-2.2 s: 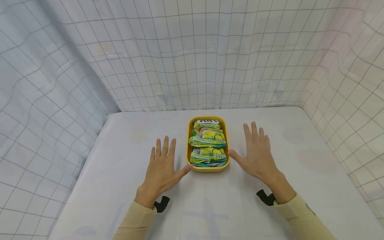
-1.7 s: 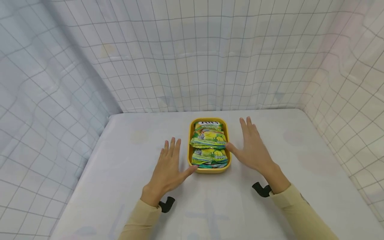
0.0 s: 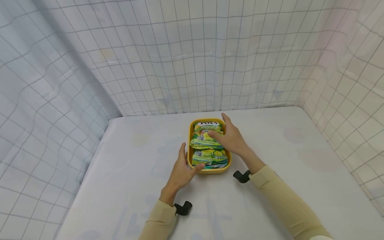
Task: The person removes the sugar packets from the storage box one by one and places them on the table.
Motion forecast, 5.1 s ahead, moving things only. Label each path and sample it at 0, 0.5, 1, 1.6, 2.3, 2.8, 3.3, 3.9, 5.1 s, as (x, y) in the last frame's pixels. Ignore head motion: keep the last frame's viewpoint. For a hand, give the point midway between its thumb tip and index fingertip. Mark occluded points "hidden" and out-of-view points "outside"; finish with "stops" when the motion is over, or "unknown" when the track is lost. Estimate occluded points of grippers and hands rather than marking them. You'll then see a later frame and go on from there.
green and yellow Fox's candy packet: (208, 135) (206, 135) (206, 135) (207, 135) (206, 135) (204, 136) (207, 135) (210, 132) (236, 119)
left hand: (188, 151) (190, 153) (193, 153) (193, 157) stops
right hand: (209, 122) (205, 125) (204, 126) (206, 131) (205, 132) (206, 132) (209, 131) (212, 126) (238, 114)

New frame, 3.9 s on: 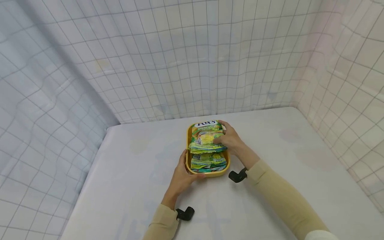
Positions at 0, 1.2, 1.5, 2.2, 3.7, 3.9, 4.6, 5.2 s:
green and yellow Fox's candy packet: (207, 135) (231, 122) (237, 121) (244, 126) (240, 137) stops
right hand: (209, 130) (234, 116) (239, 116) (246, 122) (244, 128) (244, 127) (241, 116) (229, 112)

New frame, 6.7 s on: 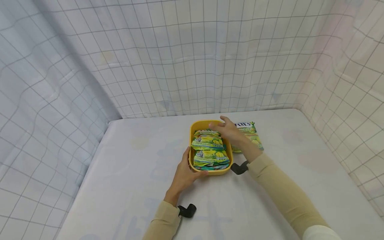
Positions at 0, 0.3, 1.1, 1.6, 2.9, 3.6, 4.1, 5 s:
green and yellow Fox's candy packet: (208, 140) (208, 140) (208, 139) (207, 139) (208, 138) (215, 130) (225, 127) (248, 122)
right hand: (209, 120) (207, 125) (207, 129) (208, 129) (203, 134) (213, 127) (223, 123) (246, 119)

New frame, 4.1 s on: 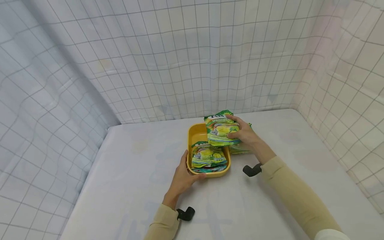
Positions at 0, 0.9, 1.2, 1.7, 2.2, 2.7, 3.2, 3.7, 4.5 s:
green and yellow Fox's candy packet: (222, 129) (244, 124) (254, 123) (265, 124) (270, 127) (272, 127) (272, 131) (270, 133) (270, 134)
right hand: (220, 126) (243, 121) (251, 120) (262, 121) (266, 123) (269, 124) (270, 128) (268, 130) (266, 120)

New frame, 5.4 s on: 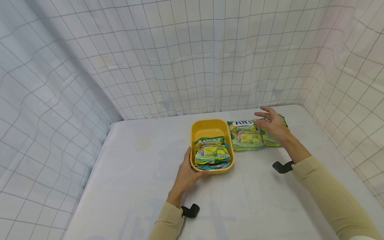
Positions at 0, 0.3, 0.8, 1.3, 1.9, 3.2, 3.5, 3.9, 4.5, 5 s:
right hand: (251, 112) (244, 113) (233, 116) (222, 122) (212, 127) (210, 135) (210, 137) (206, 140) (205, 141) (207, 138)

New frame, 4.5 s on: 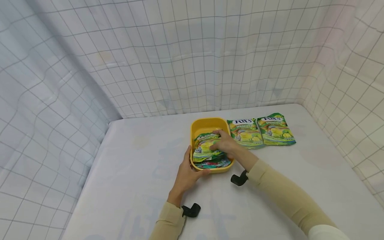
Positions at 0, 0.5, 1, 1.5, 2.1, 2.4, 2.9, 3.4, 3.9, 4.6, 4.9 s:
green and yellow Fox's candy packet: (209, 147) (211, 144) (218, 141) (233, 138) (248, 139) (251, 139) (257, 148) (255, 153) (254, 158) stops
right hand: (205, 140) (207, 137) (215, 135) (230, 133) (245, 134) (248, 135) (253, 142) (251, 147) (249, 152) (253, 152) (254, 146)

